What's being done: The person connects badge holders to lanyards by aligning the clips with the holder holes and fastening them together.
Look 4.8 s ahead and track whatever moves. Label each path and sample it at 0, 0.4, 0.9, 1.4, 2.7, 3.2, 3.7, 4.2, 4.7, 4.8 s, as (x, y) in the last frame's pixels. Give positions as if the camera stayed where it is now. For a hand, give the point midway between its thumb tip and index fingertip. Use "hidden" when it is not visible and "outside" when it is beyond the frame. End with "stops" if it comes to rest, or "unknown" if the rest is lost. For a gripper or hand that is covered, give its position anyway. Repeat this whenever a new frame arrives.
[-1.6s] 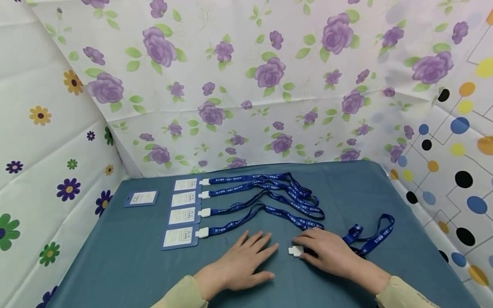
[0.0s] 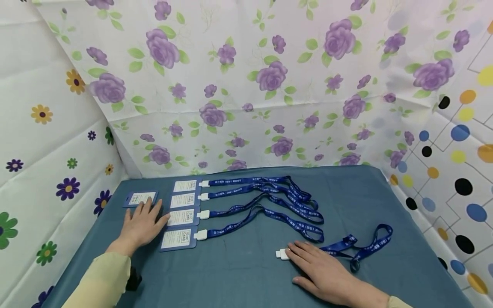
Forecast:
blue badge holder with white card: (141, 198) (141, 199) (141, 200) (137, 213) (135, 230) (134, 230) (131, 226) (133, 226) stops
left hand: (165, 207) (156, 204) (155, 206) (153, 219) (150, 228) (153, 222) (145, 220) (147, 225) stops

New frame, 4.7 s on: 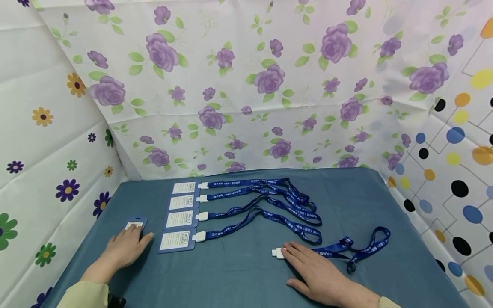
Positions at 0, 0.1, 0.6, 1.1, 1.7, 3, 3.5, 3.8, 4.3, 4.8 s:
blue badge holder with white card: (133, 228) (135, 228) (137, 231) (137, 235) (130, 259) (180, 288) (207, 283) (225, 275) (244, 267) (247, 267)
left hand: (147, 228) (145, 229) (145, 234) (142, 240) (134, 266) (190, 305) (212, 296) (226, 286) (245, 274) (239, 264)

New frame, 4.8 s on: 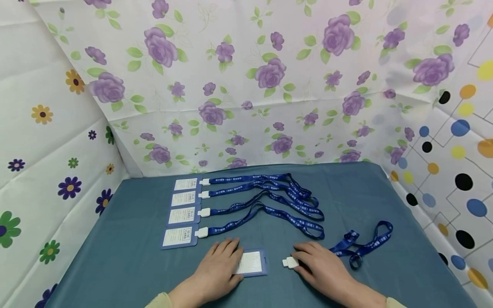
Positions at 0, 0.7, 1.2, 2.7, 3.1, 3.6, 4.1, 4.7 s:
blue badge holder with white card: (250, 263) (255, 265) (255, 265) (218, 265) (195, 265) (180, 262) (176, 261) hidden
blue lanyard with white clip: (349, 246) (345, 248) (345, 249) (314, 255) (294, 261) (274, 259) (262, 258) hidden
left hand: (242, 260) (244, 262) (245, 262) (238, 285) (214, 283) (197, 278) (193, 278) unknown
right hand: (287, 260) (282, 259) (280, 261) (282, 274) (290, 271) (295, 269) (305, 263) unknown

